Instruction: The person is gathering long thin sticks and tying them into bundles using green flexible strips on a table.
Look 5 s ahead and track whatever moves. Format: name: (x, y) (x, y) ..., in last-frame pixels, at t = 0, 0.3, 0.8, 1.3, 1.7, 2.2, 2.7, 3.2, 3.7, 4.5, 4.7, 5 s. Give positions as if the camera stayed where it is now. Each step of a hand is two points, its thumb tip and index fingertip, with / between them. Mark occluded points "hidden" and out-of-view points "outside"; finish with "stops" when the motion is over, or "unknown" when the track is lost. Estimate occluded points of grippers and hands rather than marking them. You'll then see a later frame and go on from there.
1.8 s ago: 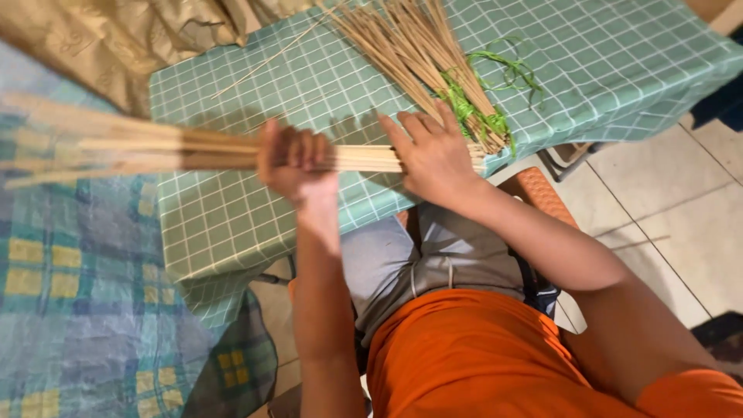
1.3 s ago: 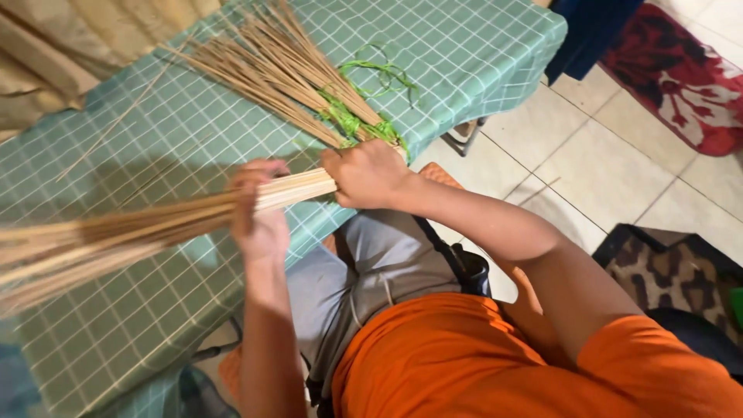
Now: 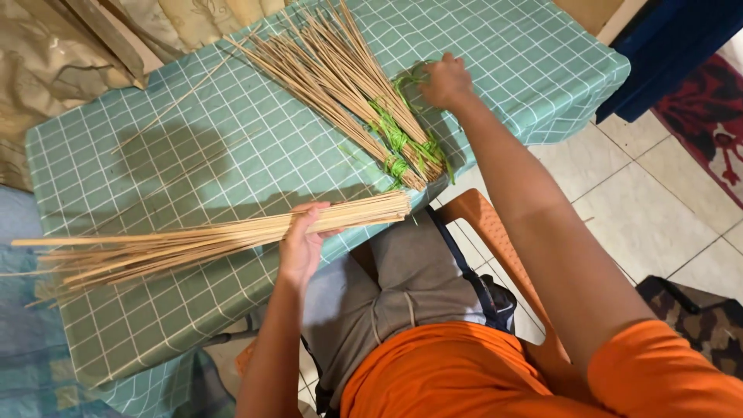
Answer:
bundle of long thin sticks: (221, 239) (227, 234) (220, 243) (234, 230) (246, 221) (200, 220) (159, 239) (177, 240) (233, 250) (261, 255) (250, 263) (245, 268)
green tying strip: (412, 78) (420, 77) (378, 55) (343, 192) (343, 206) (357, 161) (363, 145) (357, 145) (313, 233) (327, 257) (322, 248) (341, 192)
left hand: (316, 210)/(328, 207) (312, 211)/(322, 205) (313, 215)/(325, 210) (328, 225)/(328, 183) (344, 216)/(346, 194) (306, 223)/(307, 215) (261, 221)/(257, 213) (257, 231)/(263, 213) (294, 240)/(302, 229) (320, 243)/(330, 236) (308, 240)/(317, 236) (295, 238)/(302, 231)
right hand: (418, 87)/(422, 68) (429, 77)/(427, 82) (381, 36)/(382, 35) (337, 190)/(330, 187) (333, 215)/(311, 214) (412, 111)/(403, 111) (467, 97)/(463, 71) (412, 112)/(432, 99) (360, 245)/(313, 207) (348, 231)/(343, 237) (356, 232)/(347, 238) (362, 193)/(345, 205)

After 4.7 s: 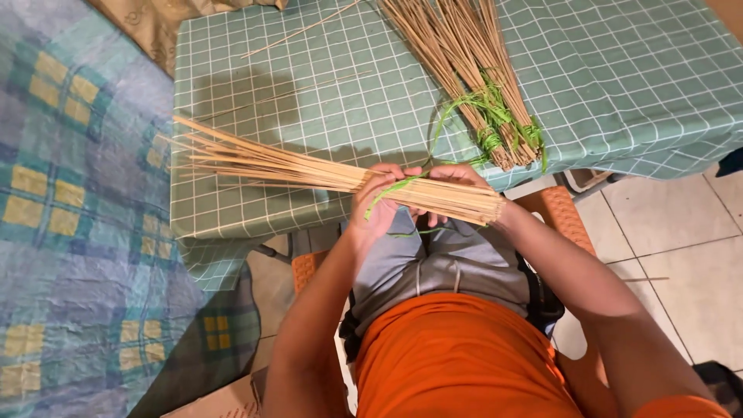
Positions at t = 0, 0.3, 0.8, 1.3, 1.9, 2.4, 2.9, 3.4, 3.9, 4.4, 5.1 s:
bundle of long thin sticks: (337, 176) (331, 179) (325, 185) (283, 174) (272, 158) (282, 156) (253, 173) (277, 146) (300, 162) (291, 178) (270, 182)
green tying strip: (401, 186) (435, 141) (425, 220) (406, 171) (417, 172) (412, 175) (396, 163) (399, 187) (411, 184) (415, 172) (407, 166)
left hand: (391, 174)/(400, 174) (381, 168)/(388, 165) (382, 165)/(387, 161) (390, 161)/(395, 152) (382, 163)/(389, 157) (375, 162)/(383, 161) (372, 155)/(378, 149) (369, 166)/(378, 160) (375, 163)/(386, 156) (375, 162)/(387, 151) (367, 152)/(373, 141)
right hand: (438, 179)/(426, 184) (453, 148)/(432, 156) (426, 180)/(419, 190) (434, 188)/(434, 190) (434, 140)/(429, 133) (450, 91)/(414, 107) (403, 150)/(403, 150) (434, 132)/(420, 128) (437, 130)/(429, 119) (436, 156)/(438, 160) (435, 199)/(433, 198)

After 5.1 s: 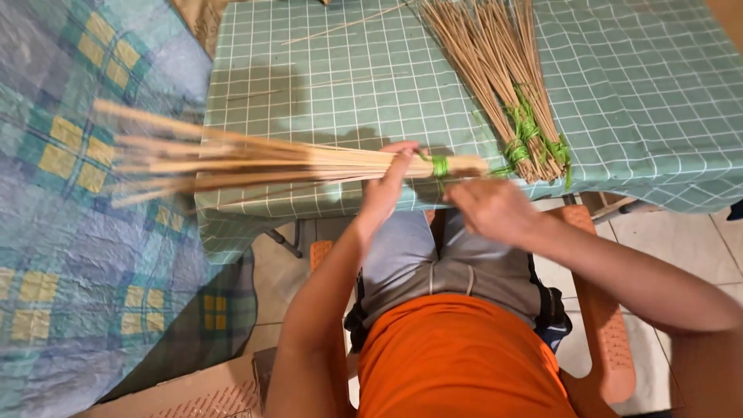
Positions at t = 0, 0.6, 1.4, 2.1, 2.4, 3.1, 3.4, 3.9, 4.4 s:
bundle of long thin sticks: (308, 163) (311, 160) (322, 139) (285, 129) (279, 131) (273, 137) (272, 145) (266, 151) (265, 138)
green tying strip: (440, 166) (437, 169) (439, 185) (402, 142) (406, 147) (413, 157) (407, 168) (408, 157) (412, 157)
left hand: (406, 146)/(412, 136) (430, 168)/(428, 152) (428, 165)/(425, 157) (402, 155)/(388, 141) (410, 161)/(400, 148) (415, 158)/(411, 160) (404, 156)/(401, 158) (420, 159)/(410, 156) (425, 159)/(416, 157)
right hand: (460, 202)/(458, 201) (449, 148)/(444, 154) (470, 158)/(469, 161) (409, 151)/(436, 136) (413, 156)/(423, 150) (422, 162)/(426, 150) (420, 171)/(416, 160) (423, 163)/(422, 157) (427, 169)/(424, 160)

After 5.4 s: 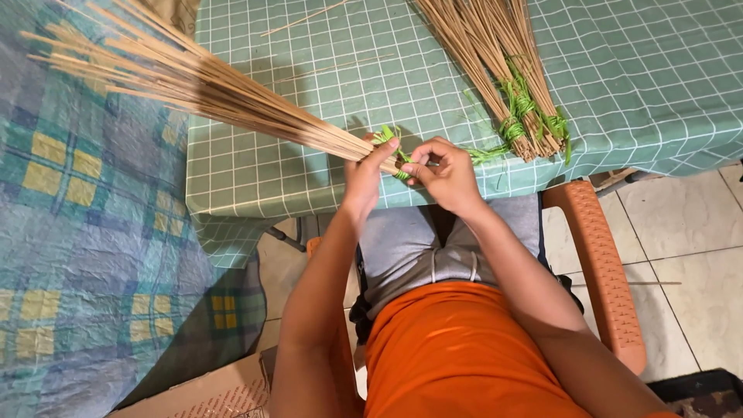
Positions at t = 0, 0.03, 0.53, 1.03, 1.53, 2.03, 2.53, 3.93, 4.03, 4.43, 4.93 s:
bundle of long thin sticks: (255, 107) (255, 108) (263, 125) (293, 118) (345, 96) (429, 50) (479, 40) (486, 61) stops
green tying strip: (399, 160) (399, 161) (390, 159) (401, 173) (418, 181) (472, 98) (509, 78) (511, 112) stops
slimmer bundle of thin sticks: (497, 52) (497, 52) (497, 52) (497, 52) (497, 52) (497, 52) hidden (586, 34) (596, 30) (565, 35) (349, 145)
green tying strip: (521, 100) (521, 100) (521, 100) (521, 100) (521, 100) (521, 100) hidden (623, 93) (635, 93) (644, 102) (486, 152)
left hand: (399, 143)/(380, 138) (398, 143)/(379, 138) (368, 140)/(360, 137) (381, 148)/(361, 144) (413, 162)/(408, 153) (381, 132)/(384, 115) (363, 136)/(371, 127) (380, 144)/(385, 143) (381, 145)/(386, 144) (404, 146)/(402, 141) (371, 134)/(397, 132)
right hand: (404, 166)/(411, 162) (403, 167)/(409, 162) (412, 174)/(421, 173) (431, 194)/(437, 199) (401, 197)/(413, 168) (459, 124)/(452, 102) (495, 109)/(488, 84) (601, 84)/(588, 95) (618, 81)/(605, 92) (613, 89)/(607, 97) (463, 166)/(470, 136)

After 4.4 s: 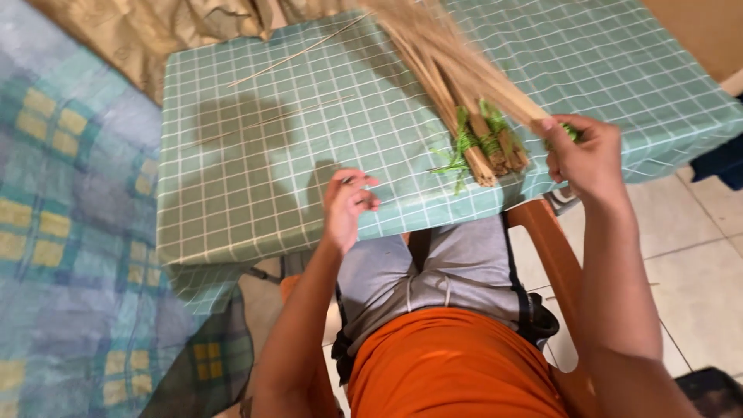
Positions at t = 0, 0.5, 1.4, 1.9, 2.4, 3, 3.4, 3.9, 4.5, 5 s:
slimmer bundle of thin sticks: (488, 79) (298, 193) (284, 215) (286, 214) (262, 204) (265, 211) (267, 212) (274, 202) (298, 185) (289, 186)
green tying strip: (568, 131) (433, 187) (438, 176) (446, 168) (451, 171) (445, 197) (457, 196) (474, 189) (573, 92) (515, 111)
left hand: (363, 183)/(361, 178) (332, 174)/(358, 169) (361, 178)/(371, 186) (352, 176)/(365, 180) (338, 176)/(347, 182) (342, 182)/(353, 192) (353, 186)/(363, 197) (340, 179)/(345, 189) stops
right hand: (544, 119)/(540, 125) (420, 197)/(424, 169) (449, 184)/(452, 183) (473, 175)/(467, 177) (501, 144)/(512, 131) (469, 168)/(439, 176) (443, 210)/(445, 189) (468, 205)/(460, 185) (554, 84)/(564, 69) (533, 88)/(539, 65)

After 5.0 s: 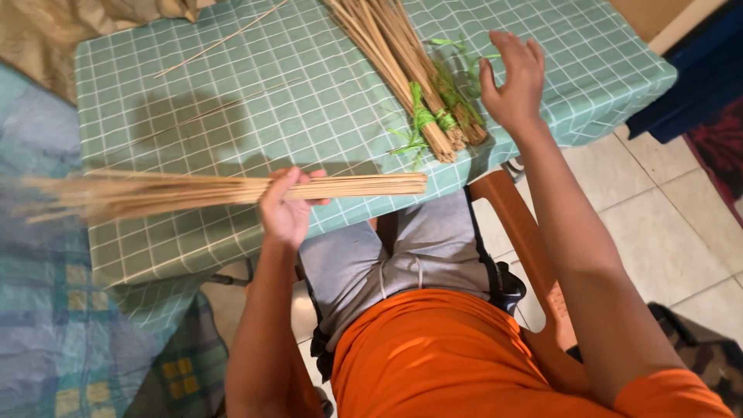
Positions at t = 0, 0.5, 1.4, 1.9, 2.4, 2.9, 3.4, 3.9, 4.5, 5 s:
bundle of long thin sticks: (391, 72) (391, 72) (391, 72) (388, 66) (394, 64) (330, 61) (230, 180) (204, 199) (215, 195) (219, 197)
green tying strip: (423, 117) (423, 117) (423, 117) (418, 106) (422, 108) (399, 130) (342, 177) (333, 174) (328, 171) (354, 173)
slimmer bundle of thin sticks: (226, 192) (165, 207) (298, 126) (285, 134) stops
left hand: (300, 173)/(307, 181) (315, 166)/(318, 175) (275, 162)/(285, 145) (282, 164)/(294, 150) (297, 164)/(304, 159) (315, 169)/(322, 168) (326, 171)/(324, 165) (321, 170)/(316, 166) (311, 167)/(307, 164) (307, 169)/(307, 166)
right hand: (485, 59)/(489, 34) (335, 224)/(314, 176) (355, 156)/(356, 131) (418, 137)/(437, 117) (411, 138)/(437, 114) (399, 149)/(404, 123) (359, 196)/(354, 180) (336, 185)/(333, 172) (334, 183)/(335, 180) (368, 162)/(359, 166)

